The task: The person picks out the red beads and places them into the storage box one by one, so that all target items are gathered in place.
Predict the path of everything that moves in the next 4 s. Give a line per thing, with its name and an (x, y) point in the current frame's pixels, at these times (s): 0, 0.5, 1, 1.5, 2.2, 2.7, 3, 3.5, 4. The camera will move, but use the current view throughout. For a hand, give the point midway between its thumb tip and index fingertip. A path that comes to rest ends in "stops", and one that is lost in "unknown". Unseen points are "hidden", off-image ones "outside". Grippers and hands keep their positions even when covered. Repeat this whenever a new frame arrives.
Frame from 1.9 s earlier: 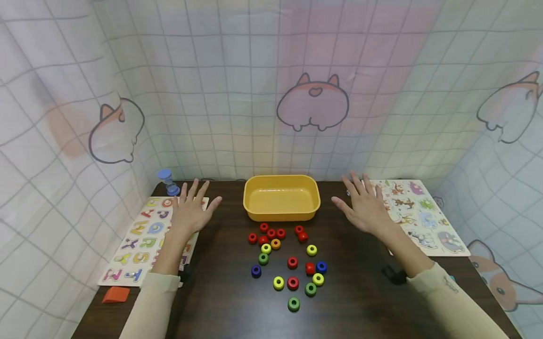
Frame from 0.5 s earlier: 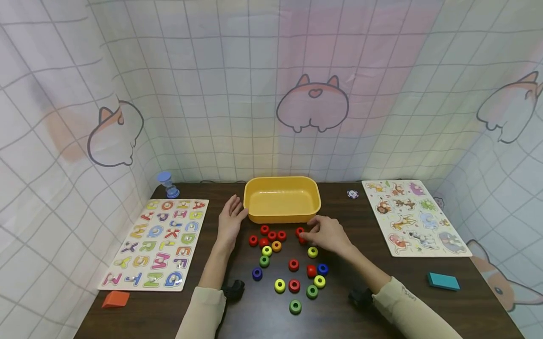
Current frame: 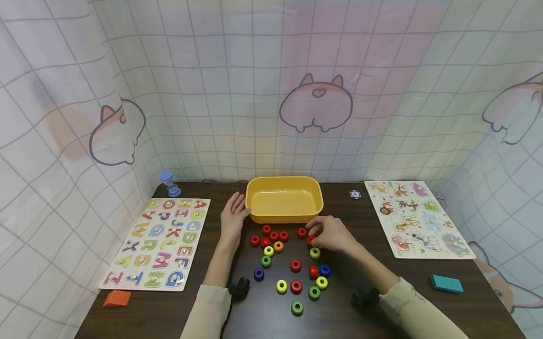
red bead: (311, 241) (306, 216) (288, 190) (267, 191) (260, 196) stops
right hand: (307, 234) (304, 210) (288, 185) (267, 187) (262, 192) (272, 195) (286, 209) (301, 227) (295, 232)

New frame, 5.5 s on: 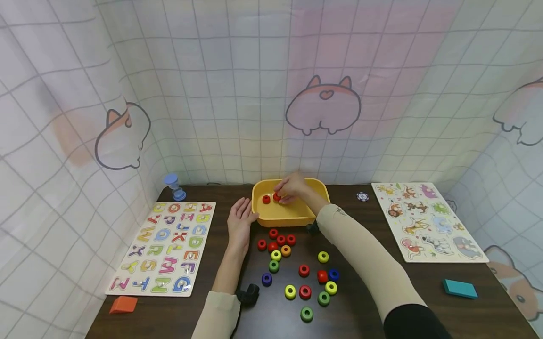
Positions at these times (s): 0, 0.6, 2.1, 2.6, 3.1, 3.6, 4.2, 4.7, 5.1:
red bead: (291, 240) (291, 240) (292, 233) (291, 197) (285, 197) stops
right hand: (276, 192) (285, 194) (289, 224) (289, 191) (284, 191) (284, 188) (277, 229) (272, 237) (273, 233)

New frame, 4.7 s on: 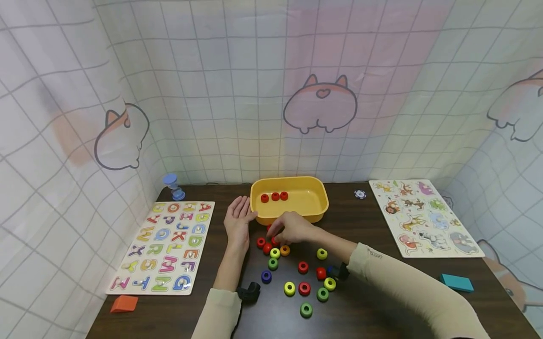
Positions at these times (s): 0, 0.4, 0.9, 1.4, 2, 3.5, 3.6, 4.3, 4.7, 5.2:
red bead: (276, 240) (276, 239) (289, 194) (292, 196) hidden hidden hidden (287, 199) stops
red bead: (267, 249) (267, 249) (267, 249) (267, 249) (267, 249) (274, 219) (282, 203) (299, 193) (293, 196) (293, 196)
right hand: (271, 235) (272, 231) (286, 189) (291, 191) (281, 197) (272, 212) (280, 199) (298, 191) (293, 192) (288, 195)

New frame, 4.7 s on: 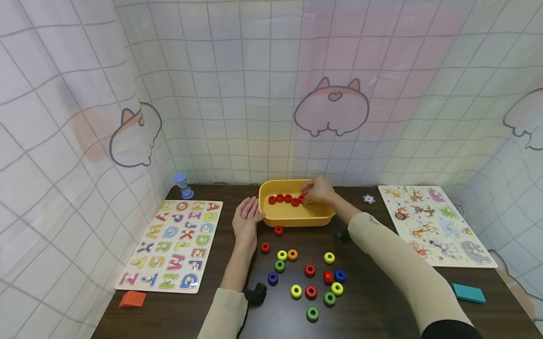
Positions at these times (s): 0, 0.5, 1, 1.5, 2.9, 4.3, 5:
red bead: (266, 248) (266, 248) (266, 248) (264, 249) (274, 209) stops
red bead: (278, 231) (278, 231) (278, 231) (278, 231) (278, 231) (280, 235) (280, 249)
right hand: (301, 194) (296, 197) (272, 232) (262, 242) (272, 203) (277, 237) (276, 240)

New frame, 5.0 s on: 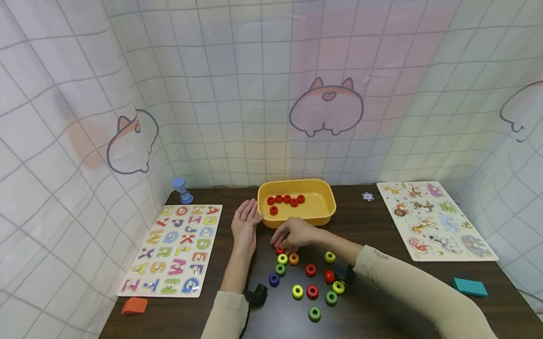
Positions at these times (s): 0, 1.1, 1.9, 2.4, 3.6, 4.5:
red bead: (280, 250) (284, 209) stops
red bead: (311, 270) (311, 270) (311, 270) (310, 271) (299, 207) (289, 209)
right hand: (276, 241) (281, 202) (293, 223) (307, 260) (297, 201) (294, 204)

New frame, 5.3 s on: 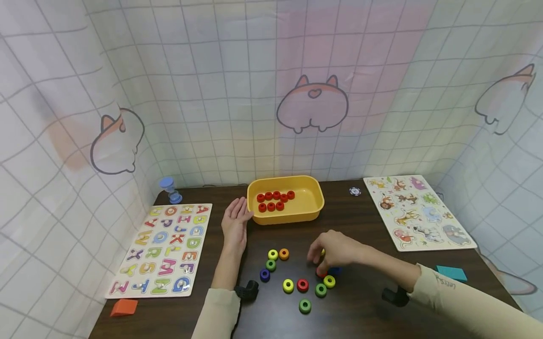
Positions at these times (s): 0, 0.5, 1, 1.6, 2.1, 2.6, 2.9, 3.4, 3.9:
red bead: (321, 273) (313, 262) (298, 204) (287, 207) stops
right hand: (311, 263) (309, 257) (294, 202) (284, 203) (288, 202) (288, 208) (291, 242) (299, 278) (299, 274)

